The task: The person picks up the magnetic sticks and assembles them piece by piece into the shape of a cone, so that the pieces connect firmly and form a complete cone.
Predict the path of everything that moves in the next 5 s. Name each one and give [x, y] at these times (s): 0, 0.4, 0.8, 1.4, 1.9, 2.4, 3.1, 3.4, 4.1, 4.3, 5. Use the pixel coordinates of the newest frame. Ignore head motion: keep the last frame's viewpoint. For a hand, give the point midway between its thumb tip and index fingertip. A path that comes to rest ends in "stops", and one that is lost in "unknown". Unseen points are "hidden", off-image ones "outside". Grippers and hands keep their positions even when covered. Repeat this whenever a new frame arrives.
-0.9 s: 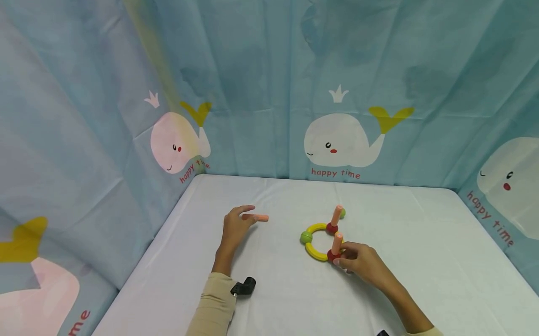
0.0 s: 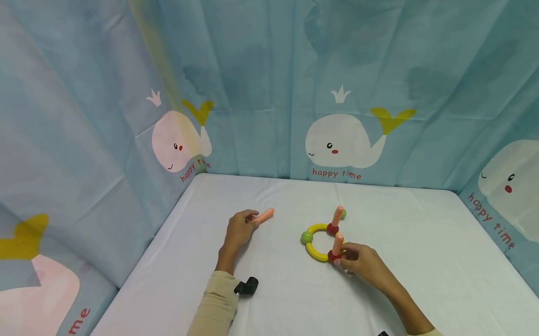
peach magnetic stick: [264, 216] [276, 211] [296, 219] [310, 224] stops
left hand: [253, 219] [270, 218] [293, 224] [307, 230] [307, 232] [307, 232] [307, 233] [307, 233] [307, 232] [308, 232] [309, 228]
right hand: [331, 260] [331, 260] [331, 260] [331, 259] [331, 260] [345, 237] [340, 211] [337, 212] [339, 219] [340, 218] [348, 207]

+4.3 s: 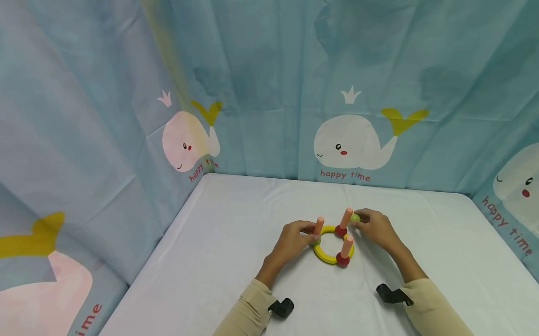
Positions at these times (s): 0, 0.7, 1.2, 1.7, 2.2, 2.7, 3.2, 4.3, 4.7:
green magnetic ball: [355, 218] [360, 208] [354, 202] [348, 205] [344, 207] [337, 213] stops
peach magnetic stick: [346, 217] [346, 217] [346, 217] [343, 219] [342, 220] [338, 223] stops
right hand: [349, 220] [357, 208] [352, 202] [345, 206] [342, 209] [334, 214] [331, 217] [345, 248] [341, 257]

